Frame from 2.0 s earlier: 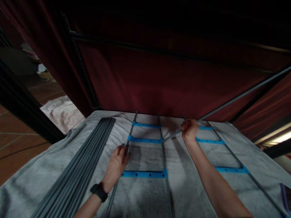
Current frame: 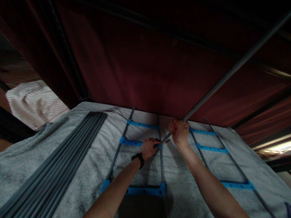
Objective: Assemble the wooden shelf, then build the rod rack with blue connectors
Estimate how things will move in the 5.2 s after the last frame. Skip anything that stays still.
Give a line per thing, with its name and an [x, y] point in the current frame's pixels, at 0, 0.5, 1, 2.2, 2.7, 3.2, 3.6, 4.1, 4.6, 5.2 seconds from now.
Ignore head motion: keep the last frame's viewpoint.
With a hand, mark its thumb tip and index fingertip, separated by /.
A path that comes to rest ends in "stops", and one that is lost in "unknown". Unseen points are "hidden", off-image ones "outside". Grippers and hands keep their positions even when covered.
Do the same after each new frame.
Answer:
grey metal rod: [206, 98] [208, 98] [205, 100] [205, 100] [201, 98] [196, 90] [195, 89] [192, 91] [196, 92] [190, 90]
right hand: [173, 118]/[179, 129] [175, 117]/[180, 128] [172, 119]/[177, 130] [171, 120]/[175, 132] [168, 122]/[172, 133] [169, 117]/[173, 128] [171, 113]/[175, 123] [171, 111]/[174, 121] [169, 118]/[173, 129] [166, 119]/[172, 127]

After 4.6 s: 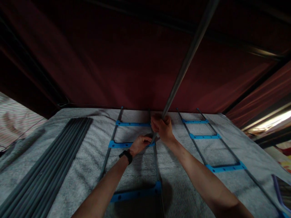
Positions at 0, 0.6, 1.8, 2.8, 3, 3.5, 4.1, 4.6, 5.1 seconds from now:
grey metal rod: [177, 84] [171, 82] [177, 80] [178, 82] [183, 85] [175, 79] [145, 79] [141, 79] [120, 77]
left hand: [150, 145]/[154, 145] [150, 145]/[155, 144] [150, 146]/[154, 146] [150, 147]/[154, 147] [150, 147]/[153, 148] [151, 147]/[155, 146] [153, 143]/[155, 143] [154, 139]/[154, 140] [154, 139]/[153, 138]
right hand: [152, 116]/[159, 126] [149, 117]/[158, 125] [153, 114]/[160, 121] [151, 122]/[158, 129] [151, 126]/[160, 132] [150, 121]/[159, 127] [144, 120]/[151, 126] [148, 120]/[149, 122] [156, 160]/[155, 153]

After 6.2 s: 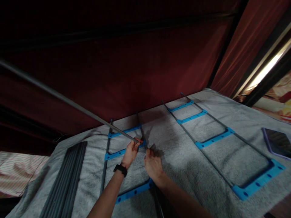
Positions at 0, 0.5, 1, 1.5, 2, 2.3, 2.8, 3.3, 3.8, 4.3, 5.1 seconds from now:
grey metal rod: [86, 113] [89, 98] [100, 91] [114, 84] [126, 78] [120, 75] [124, 86] [127, 79] [131, 74] [130, 76] [116, 91]
ladder-like rod frame with blue connectors: [127, 170] [127, 169] [127, 170] [129, 171] [130, 169] [130, 170] [131, 170] [131, 170] [134, 168] [135, 167] [133, 172]
left hand: [140, 142]/[140, 142] [141, 143]/[142, 143] [141, 142]/[143, 143] [142, 142]/[143, 142] [143, 144]/[144, 142] [142, 145]/[144, 141] [141, 148]/[144, 145] [141, 149]/[144, 146] [142, 147]/[145, 142] [142, 149]/[144, 142] [105, 201]/[106, 193]
right hand: [148, 157]/[147, 153] [148, 158]/[147, 152] [148, 158]/[147, 152] [147, 149]/[146, 147] [126, 126]/[130, 128] [123, 125]/[130, 131] [121, 130]/[128, 134] [123, 129]/[131, 133] [123, 122]/[129, 127] [122, 123]/[128, 128] [154, 169]/[151, 162]

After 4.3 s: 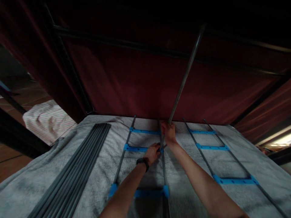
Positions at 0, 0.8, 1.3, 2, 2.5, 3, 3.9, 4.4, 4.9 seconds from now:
grey metal rod: [181, 90] [182, 99] [179, 100] [176, 98] [173, 101] [180, 87] stops
grey metal rod: hidden hidden hidden hidden hidden hidden [76, 183] [105, 98] [129, 88]
ladder-like rod frame with blue connectors: [142, 169] [140, 170] [139, 172] [137, 170] [136, 170] [136, 164] stops
left hand: [159, 154]/[163, 149] [118, 187]/[117, 180] [117, 192]/[114, 187] [112, 188]/[111, 182] [111, 189]/[111, 182] [88, 189]/[91, 183] [88, 182]/[84, 184] [127, 109]/[125, 119] unknown
right hand: [162, 124]/[166, 130] [167, 179]/[164, 171] [167, 182]/[163, 170] [163, 179]/[161, 168] [162, 179]/[160, 168] [164, 180]/[162, 170] [163, 180]/[161, 171] [167, 177]/[162, 169] [164, 181]/[160, 170]

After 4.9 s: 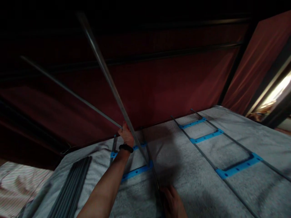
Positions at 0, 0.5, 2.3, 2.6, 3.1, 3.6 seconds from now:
grey metal rod: [80, 118] [103, 100] [125, 95] [128, 94] [127, 94] [130, 98]
right hand: [168, 201]/[159, 190] [166, 203]/[157, 190] [163, 204]/[158, 190] [162, 202]/[158, 188] stops

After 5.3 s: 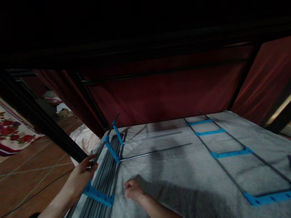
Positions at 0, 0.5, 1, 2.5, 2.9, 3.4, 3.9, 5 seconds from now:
grey metal rod: hidden hidden [154, 149] [154, 149] [154, 149] [152, 150] [151, 150] [149, 151]
ladder-like rod frame with blue connectors: [223, 145] [223, 145] [219, 144] [225, 148] [239, 149] [221, 149] [212, 151] [220, 154]

